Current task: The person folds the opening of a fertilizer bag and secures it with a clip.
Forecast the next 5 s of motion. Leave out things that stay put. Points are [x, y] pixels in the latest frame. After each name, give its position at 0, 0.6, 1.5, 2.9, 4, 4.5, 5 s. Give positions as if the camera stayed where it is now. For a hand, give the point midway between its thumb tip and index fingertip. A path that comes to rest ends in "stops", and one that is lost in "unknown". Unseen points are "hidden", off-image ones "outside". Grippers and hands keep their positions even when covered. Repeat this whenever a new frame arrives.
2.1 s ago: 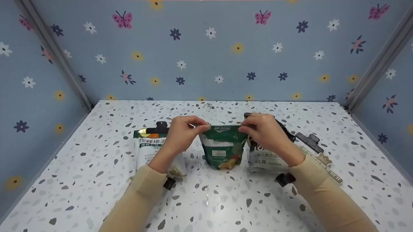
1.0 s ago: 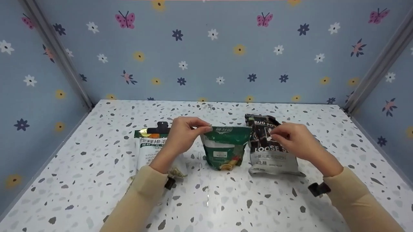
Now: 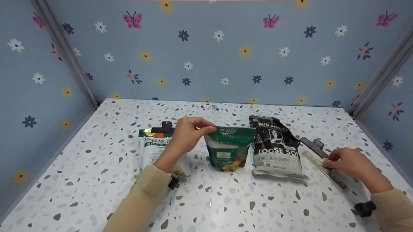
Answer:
long metallic piano-pattern clip: [326, 169] [328, 168] [297, 141] [245, 124] [224, 131] [225, 129] [227, 129]
right hand: [319, 160] [323, 159] [291, 133] [239, 114] [217, 122] [217, 117] [245, 114]

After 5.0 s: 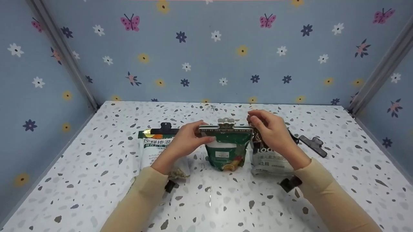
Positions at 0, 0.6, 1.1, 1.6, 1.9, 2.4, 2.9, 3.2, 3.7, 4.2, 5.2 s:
green fertilizer pouch: [226, 150] [227, 149] [227, 150] [227, 151] [226, 152] [225, 155] [224, 158] [224, 157] [230, 159] stops
long metallic piano-pattern clip: [226, 129] [226, 129] [226, 129] [226, 125] [226, 127] [223, 134] [224, 138] [225, 138] [240, 139] stops
left hand: [208, 130] [206, 149] [208, 151] [208, 149] [207, 150] [207, 153] [207, 152] [207, 153] [207, 148] [229, 139] [253, 116]
right hand: [243, 113] [238, 150] [236, 151] [237, 154] [236, 155] [234, 155] [233, 156] [233, 156] [245, 150] [281, 132] [292, 133]

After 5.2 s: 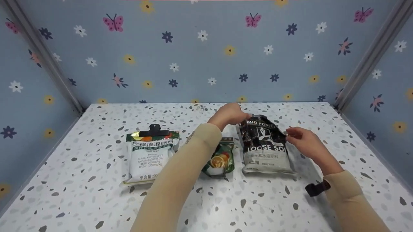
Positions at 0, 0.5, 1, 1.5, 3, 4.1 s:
black and gray Bud Power bag: [265, 144] [265, 144] [265, 144] [266, 142] [269, 137] [270, 132]
left hand: [242, 115] [239, 117] [240, 116] [239, 111] [243, 98] [245, 103]
right hand: [281, 130] [278, 133] [279, 132] [281, 127] [292, 124] [296, 125]

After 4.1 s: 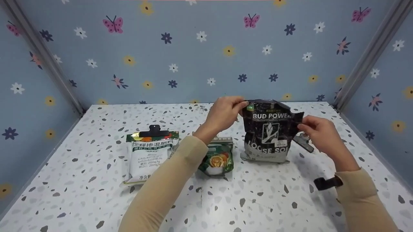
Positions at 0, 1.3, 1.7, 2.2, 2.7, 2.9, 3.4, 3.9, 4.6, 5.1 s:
left hand: [244, 103] [251, 100] [252, 100] [264, 101] [272, 101] [272, 101] [272, 102] stops
right hand: [294, 125] [280, 106] [272, 102] [272, 103] [273, 104] [275, 105] [279, 112] [287, 124] [287, 126] [295, 122]

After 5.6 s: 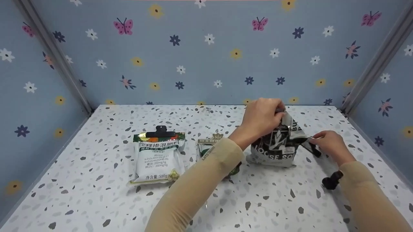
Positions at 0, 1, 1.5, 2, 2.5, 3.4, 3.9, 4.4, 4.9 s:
black bag clip: [312, 148] [310, 149] [308, 135] [310, 125] [304, 124] [294, 126] stops
left hand: [279, 109] [279, 110] [279, 111] [279, 111] [281, 110] [280, 105] [277, 106] [272, 105] [255, 108]
right hand: [306, 136] [301, 139] [303, 124] [310, 116] [304, 115] [293, 115] [293, 116] [289, 131] [290, 131]

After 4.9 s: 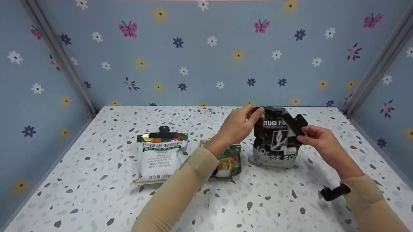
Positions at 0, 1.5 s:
left hand: [257, 109] [254, 133]

